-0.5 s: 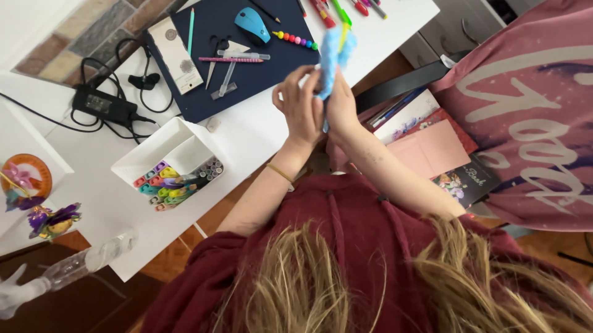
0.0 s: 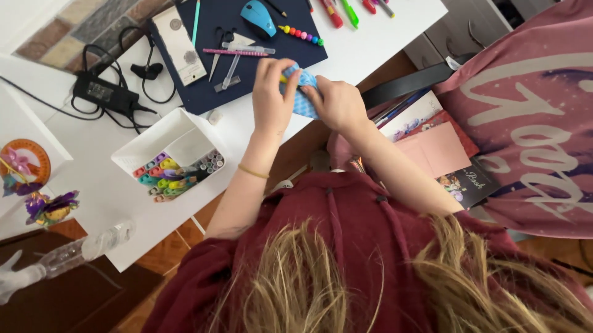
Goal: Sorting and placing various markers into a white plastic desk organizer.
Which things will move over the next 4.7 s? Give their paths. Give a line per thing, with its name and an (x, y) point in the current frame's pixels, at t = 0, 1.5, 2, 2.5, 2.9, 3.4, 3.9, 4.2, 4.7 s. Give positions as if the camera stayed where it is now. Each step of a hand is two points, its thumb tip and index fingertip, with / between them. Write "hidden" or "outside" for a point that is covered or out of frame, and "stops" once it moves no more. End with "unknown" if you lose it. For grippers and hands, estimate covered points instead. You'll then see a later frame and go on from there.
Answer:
blue patterned cleaning cloth: (302, 91) (284, 122) (236, 145) (229, 153) (228, 154) (273, 133) (403, 90) (430, 84) (424, 80)
gray pen with yellow cap: (285, 80) (181, 116) (174, 154) (177, 153) (203, 158) stops
left hand: (296, 71)/(294, 65) (137, 117)/(131, 110) (163, 150)/(158, 145) (167, 153)/(151, 146) (147, 167)/(142, 159) (241, 146)/(244, 143) (370, 68)/(373, 61) (400, 30)/(402, 30) (395, 47)/(392, 52)
right hand: (303, 87)/(322, 96) (275, 111)/(293, 129) (228, 133)/(241, 148) (224, 144)/(238, 156) (222, 146)/(233, 157) (263, 125)/(273, 122) (409, 75)/(408, 79) (442, 72)/(433, 76) (433, 68)/(429, 75)

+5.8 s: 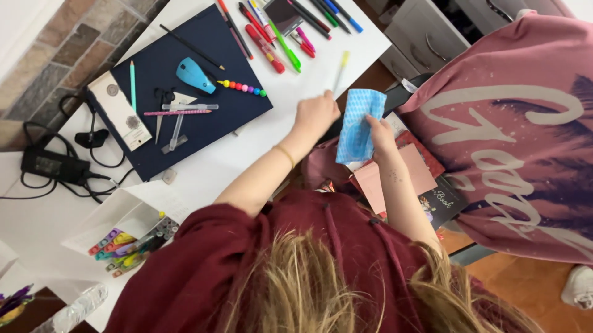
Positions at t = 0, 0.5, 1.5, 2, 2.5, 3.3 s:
blue patterned cleaning cloth: (359, 125) (318, 112) (246, 183) (251, 166) (258, 165) (226, 188)
gray pen with yellow cap: (340, 72) (306, 101) (230, 165) (240, 144) (246, 144) (104, 212)
left hand: (333, 105)/(327, 103) (309, 147)/(307, 153) (230, 169)/(224, 164) (226, 135)/(227, 132) (234, 137)/(231, 131) (52, 221)/(48, 211)
right hand: (366, 112)/(369, 115) (329, 101)/(314, 109) (230, 164)/(238, 174) (243, 152)/(253, 162) (247, 147)/(257, 159) (221, 177)/(241, 184)

